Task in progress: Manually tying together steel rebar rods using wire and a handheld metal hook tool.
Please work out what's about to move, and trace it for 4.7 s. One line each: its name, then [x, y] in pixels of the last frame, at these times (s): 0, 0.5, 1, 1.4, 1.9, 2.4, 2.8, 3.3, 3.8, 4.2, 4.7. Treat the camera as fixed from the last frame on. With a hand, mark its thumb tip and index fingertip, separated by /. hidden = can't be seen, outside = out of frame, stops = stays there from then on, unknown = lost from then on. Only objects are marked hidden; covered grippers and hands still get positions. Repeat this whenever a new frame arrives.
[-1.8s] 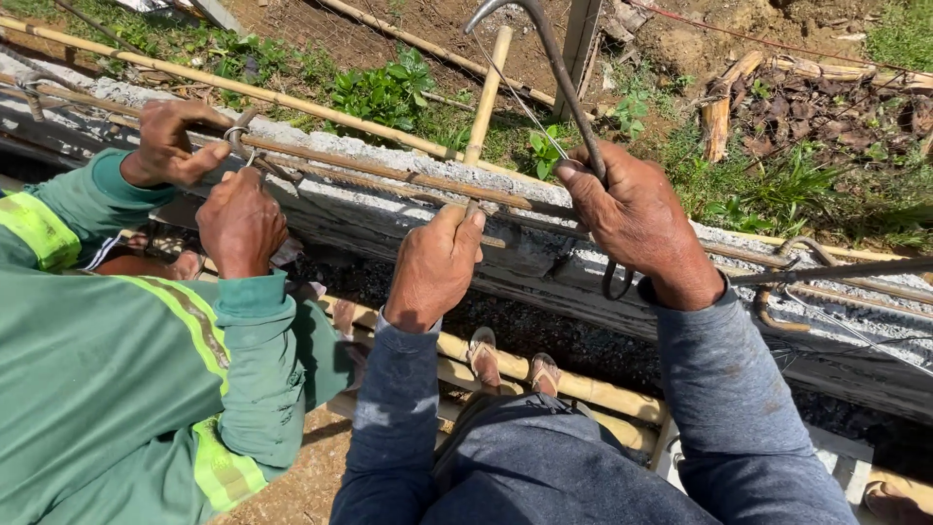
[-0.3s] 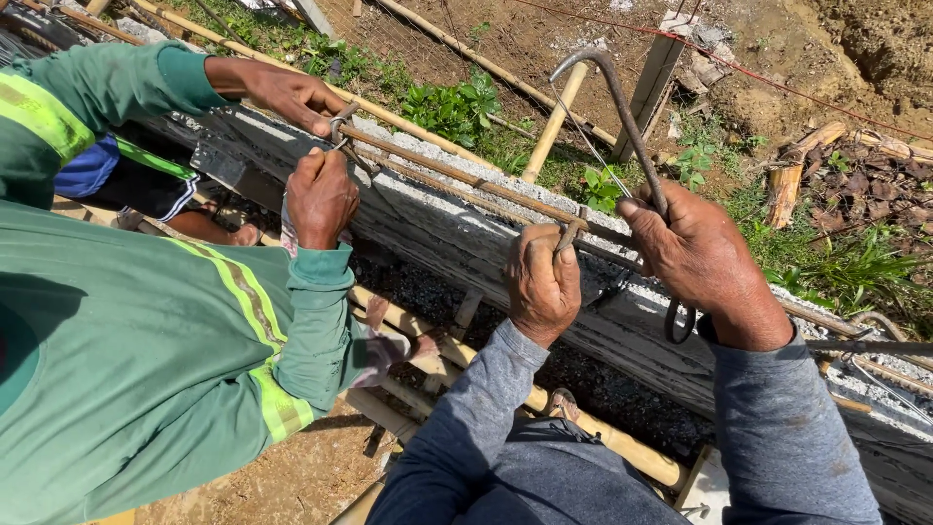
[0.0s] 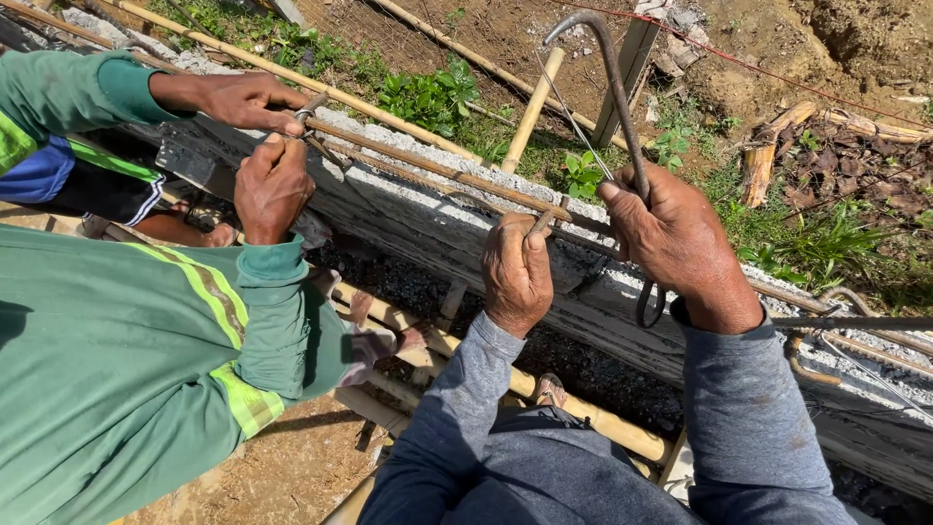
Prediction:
metal hook tool: [631, 139] [637, 144] [693, 127] [774, 97] [569, 147] [576, 170] [560, 154] [579, 148] [568, 158] [578, 150] [575, 159]
thin tie wire: [580, 134] [587, 136] [633, 119] [685, 80] hidden hidden hidden hidden hidden hidden [540, 127]
short bent rebar piece: [541, 226] [506, 250] [516, 268] [534, 277] [540, 273] [547, 264] [477, 246] [550, 179] [561, 190] [558, 189] [546, 200]
left hand: [536, 235]/[536, 234] [491, 257]/[509, 249] [527, 278]/[528, 270] [549, 286]/[548, 279] [555, 282]/[550, 277] [550, 275]/[549, 256] [486, 249]/[486, 231] [543, 165]/[525, 179] [557, 163]/[551, 166] [563, 164]/[555, 178] [559, 164]/[575, 151]
right hand: [606, 189]/[617, 210] [610, 188]/[620, 209] [645, 160]/[634, 176] [703, 137]/[689, 165] [591, 178]/[605, 178] [591, 198]/[603, 198] [566, 187]/[577, 180] [577, 192]/[592, 191] [567, 199]/[574, 186] [569, 186]/[569, 182] [568, 188]/[564, 193]

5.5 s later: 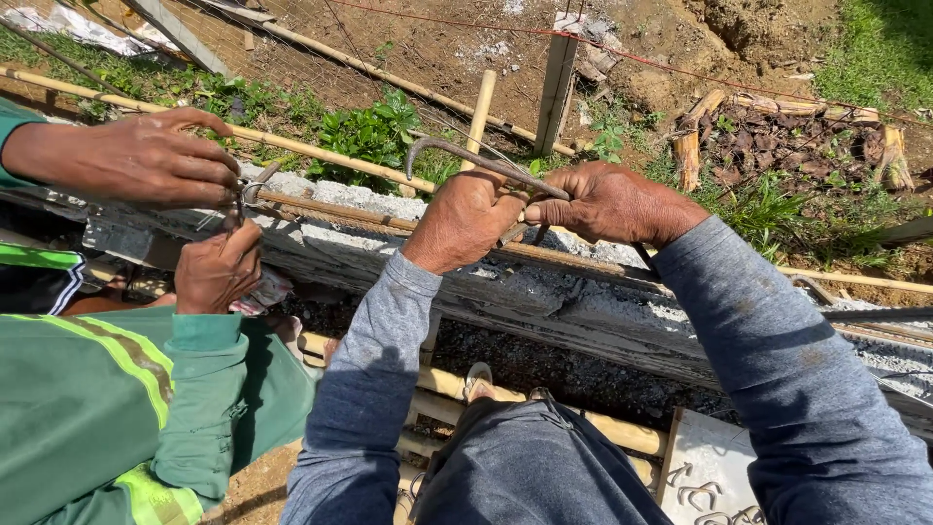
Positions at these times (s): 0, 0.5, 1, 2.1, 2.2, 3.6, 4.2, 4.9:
metal hook tool: [528, 181] [531, 169] [594, 111] [888, 307] [932, 320] [641, 363] [657, 383] [673, 365]
thin tie wire: [496, 152] [510, 140] hidden hidden hidden [579, 338] [575, 360] [583, 370]
short bent rebar piece: [513, 230] [531, 260] [553, 276] [519, 277] [514, 280] [538, 270] stops
left hand: [521, 198]/[523, 197] [518, 194]/[524, 183] [563, 240]/[544, 242] [546, 240]/[539, 234] [538, 243]/[534, 238] [592, 345]/[594, 324] [584, 339]/[590, 294] [566, 347]/[579, 340]
right hand: [528, 214]/[533, 223] [536, 200]/[548, 200] [573, 130]/[568, 133] [913, 330]/[788, 313] outside/[828, 315] [606, 386]/[571, 403] [610, 412]/[594, 413] [624, 400]/[608, 412]

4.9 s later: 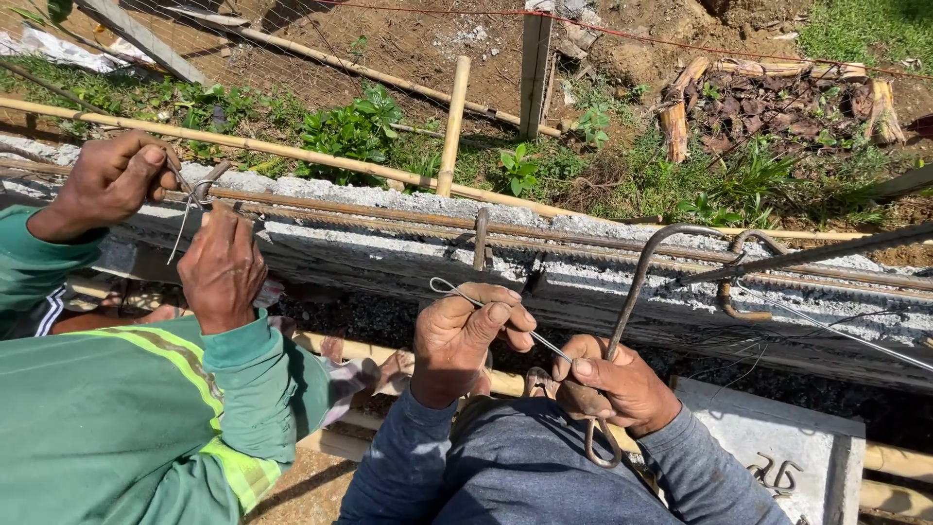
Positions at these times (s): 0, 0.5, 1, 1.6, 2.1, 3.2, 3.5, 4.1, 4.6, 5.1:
metal hook tool: [624, 318] [602, 314] [618, 319] [576, 251] [559, 253] [533, 259] [534, 262] [522, 241] [520, 217] [518, 227]
thin tie wire: [531, 332] [532, 316] [531, 278] [492, 173] [480, 152] [486, 236] [491, 242] [489, 240] [487, 223] [490, 228]
short bent rebar piece: [481, 239] [481, 239] [481, 239] [481, 239] [481, 239] [442, 213] [450, 217] [466, 214] [465, 212] [479, 210]
left hand: [502, 308]/[518, 301] [519, 295]/[517, 273] [496, 307]/[494, 253] [425, 108]/[433, 105] [411, 86]/[416, 90] [411, 221]/[414, 227] [424, 224]/[448, 231] [445, 220]/[464, 233] [449, 221]/[465, 238] [466, 226]/[458, 244]
right hand: [579, 360]/[566, 374] [574, 345]/[562, 361] [570, 335]/[543, 342] [545, 266]/[533, 244] [538, 272]/[530, 249] [505, 275]/[493, 280] [506, 278]/[492, 277] [510, 260]/[505, 253] [502, 243]/[498, 221] [501, 251]/[496, 223]

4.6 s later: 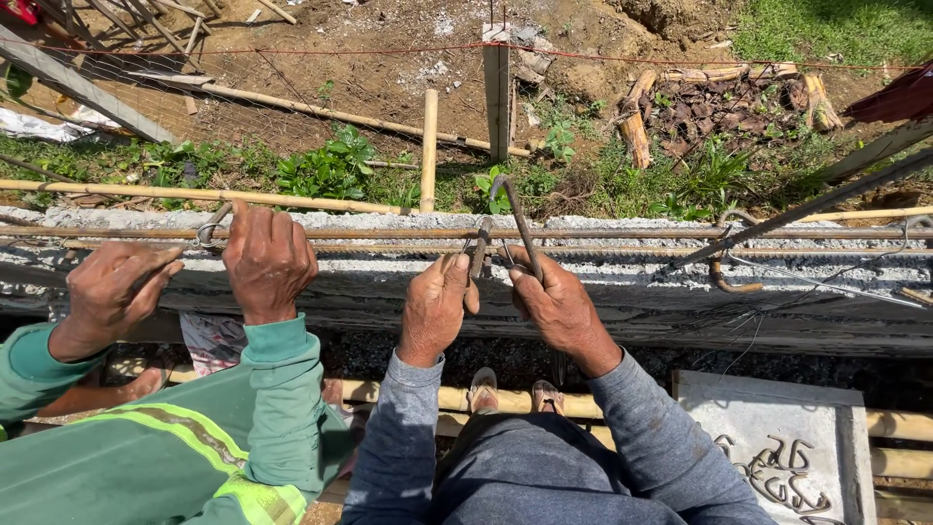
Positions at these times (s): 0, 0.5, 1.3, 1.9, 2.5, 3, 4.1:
metal hook tool: [529, 248] [529, 258] [527, 261] [544, 250] [557, 232] [607, 352] [591, 284]
thin tie wire: [499, 257] [502, 261] [500, 258] [501, 256] [510, 249] [469, 210] [486, 235]
short bent rebar piece: [480, 249] [492, 247] [491, 242] [494, 248] [497, 238] [487, 240] [485, 256]
left hand: [464, 259]/[479, 273] [480, 262]/[472, 279] [499, 234]/[464, 242] [499, 224]/[495, 219] [507, 249]/[497, 212] [492, 217]/[485, 225] [490, 221]/[479, 235]
right hand: [515, 275]/[507, 253] [514, 283]/[506, 255] [510, 283]/[499, 255] [511, 277]/[518, 286] [522, 261]/[524, 279] [596, 379]/[567, 364] [645, 333]/[631, 280]

